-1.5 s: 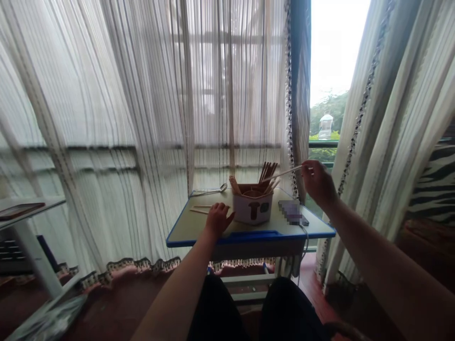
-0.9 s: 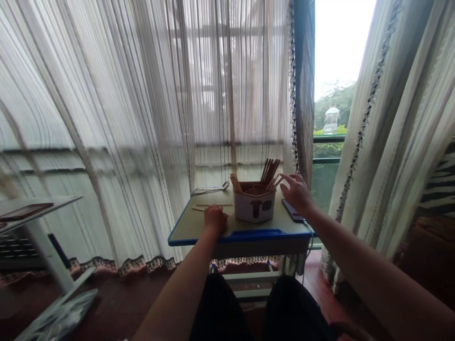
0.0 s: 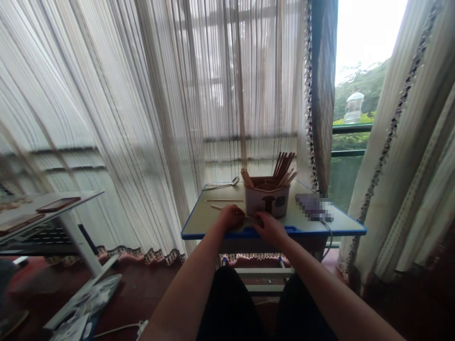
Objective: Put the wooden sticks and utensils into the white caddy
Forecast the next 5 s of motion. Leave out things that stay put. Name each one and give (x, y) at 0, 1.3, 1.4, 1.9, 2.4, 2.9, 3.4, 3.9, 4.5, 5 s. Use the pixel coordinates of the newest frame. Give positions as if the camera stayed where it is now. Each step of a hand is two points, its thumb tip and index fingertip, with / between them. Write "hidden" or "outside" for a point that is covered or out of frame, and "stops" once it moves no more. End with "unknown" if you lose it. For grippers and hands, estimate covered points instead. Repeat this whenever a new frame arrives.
light wooden chopstick: (233, 212) (241, 215) (241, 214) (257, 200) (294, 172) (286, 179) hidden hidden hidden hidden
light wooden chopstick: (225, 201) (225, 201) (225, 201) (225, 201) (225, 201) (225, 201) (225, 201) (229, 199) (226, 213) (238, 220)
left hand: (242, 216)/(243, 215) (239, 217)/(240, 216) (240, 216)/(240, 216) (238, 210)/(237, 211) (237, 211)/(235, 213) (238, 212)/(235, 214) (237, 210)/(234, 203) (237, 203)/(230, 200) (225, 214)/(226, 214) (234, 222)/(235, 222)
right hand: (255, 224)/(254, 217) (261, 219)/(257, 219) (258, 221)/(256, 219) (281, 192)/(278, 192) (309, 158)/(304, 157) (293, 186)/(291, 169) (270, 218)/(262, 212) (263, 227)/(259, 224) (262, 224)/(260, 225) (258, 226)/(253, 218)

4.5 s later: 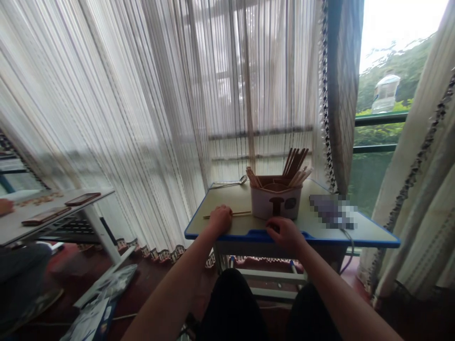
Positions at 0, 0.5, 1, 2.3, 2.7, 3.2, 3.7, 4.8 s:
light wooden chopstick: (229, 215) (241, 223) (243, 220) (283, 183) (312, 163) (296, 177) hidden hidden
left hand: (230, 214)/(231, 214) (238, 224)/(240, 224) (239, 221)/(245, 220) (245, 222)/(241, 206) (245, 222)/(241, 208) (246, 221)/(241, 209) (245, 218)/(234, 210) (222, 200)/(218, 195)
right hand: (269, 228)/(266, 229) (264, 231)/(259, 221) (264, 228)/(259, 218) (314, 171)/(313, 166) (331, 144)/(323, 142) (302, 170)/(299, 168) (293, 185)/(293, 166) (228, 212)/(231, 206)

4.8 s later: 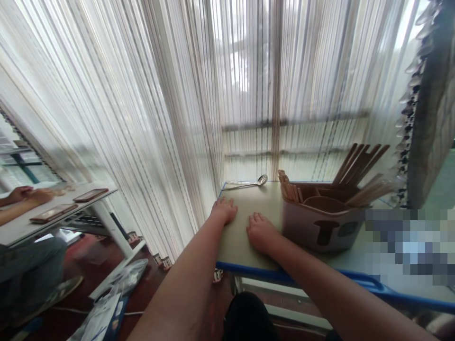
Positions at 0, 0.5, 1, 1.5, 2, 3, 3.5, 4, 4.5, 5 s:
metal slotted ladle: (246, 185) (246, 185) (248, 188) (247, 184) (246, 181) (259, 187) (260, 196) stops
left hand: (237, 206)/(231, 198) (235, 194)/(232, 188) (236, 194)/(234, 195) (233, 194)/(233, 194) (230, 189)/(230, 189) (239, 193)/(239, 193) (239, 197)/(239, 198) (244, 192)/(239, 186) (236, 191)/(234, 193) (234, 187)/(233, 191)
right hand: (247, 226)/(250, 216) (251, 215)/(250, 209) stops

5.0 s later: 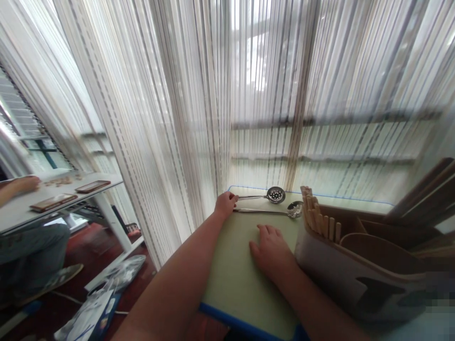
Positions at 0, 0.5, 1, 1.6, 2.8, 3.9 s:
metal slotted ladle: (257, 197) (241, 192) (238, 191) hidden hidden (393, 241)
left hand: (237, 195)/(235, 200) (230, 184)/(228, 187) (223, 176)/(222, 180) (211, 151)/(210, 153) unknown
right hand: (253, 240)/(257, 226) (252, 240)/(257, 225) (252, 239)/(256, 224) (251, 232)/(255, 215) (423, 261)/(393, 246) (405, 254)/(382, 245)

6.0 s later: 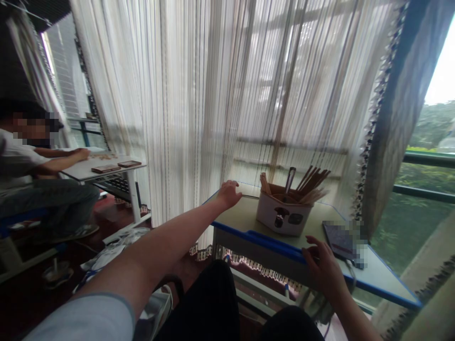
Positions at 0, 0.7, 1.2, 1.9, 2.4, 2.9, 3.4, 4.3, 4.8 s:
metal slotted ladle: (249, 196) (249, 196) (250, 192) (249, 190) (244, 188) (244, 187) (239, 187) (233, 185) (265, 174)
left hand: (240, 193)/(238, 186) (234, 192)/(231, 186) (232, 192)/(232, 192) (230, 190)/(231, 190) (227, 183)/(225, 183) (223, 183)/(223, 183) (218, 181)/(217, 181) (227, 171)/(226, 174) (255, 148)/(252, 150)
right hand: (304, 247)/(306, 239) (242, 207)/(240, 198) (250, 198)/(253, 192) (249, 197)/(254, 194) (251, 191)/(257, 191) (253, 190)/(254, 189) unknown

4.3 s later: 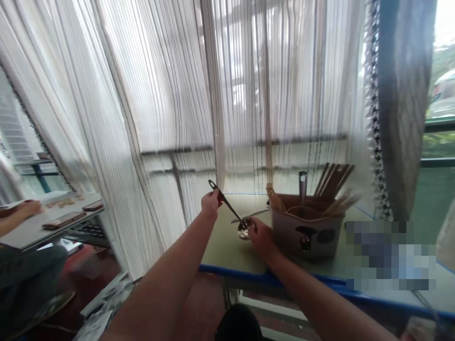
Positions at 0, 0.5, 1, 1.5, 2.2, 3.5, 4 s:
metal slotted ladle: (231, 208) (272, 190) (272, 180) (276, 181) (270, 195) (298, 188) (293, 183)
left hand: (219, 190)/(219, 193) (251, 160)/(247, 162) (251, 155)/(245, 159) (258, 171)/(249, 164) (259, 191)/(253, 182) (315, 181)/(317, 162) (312, 187)/(303, 163)
right hand: (251, 225)/(246, 218) (319, 226)/(315, 223) (318, 201)/(313, 200) (322, 200)/(317, 198) (311, 215)/(310, 220) (351, 300)/(342, 281) (350, 299)/(341, 283)

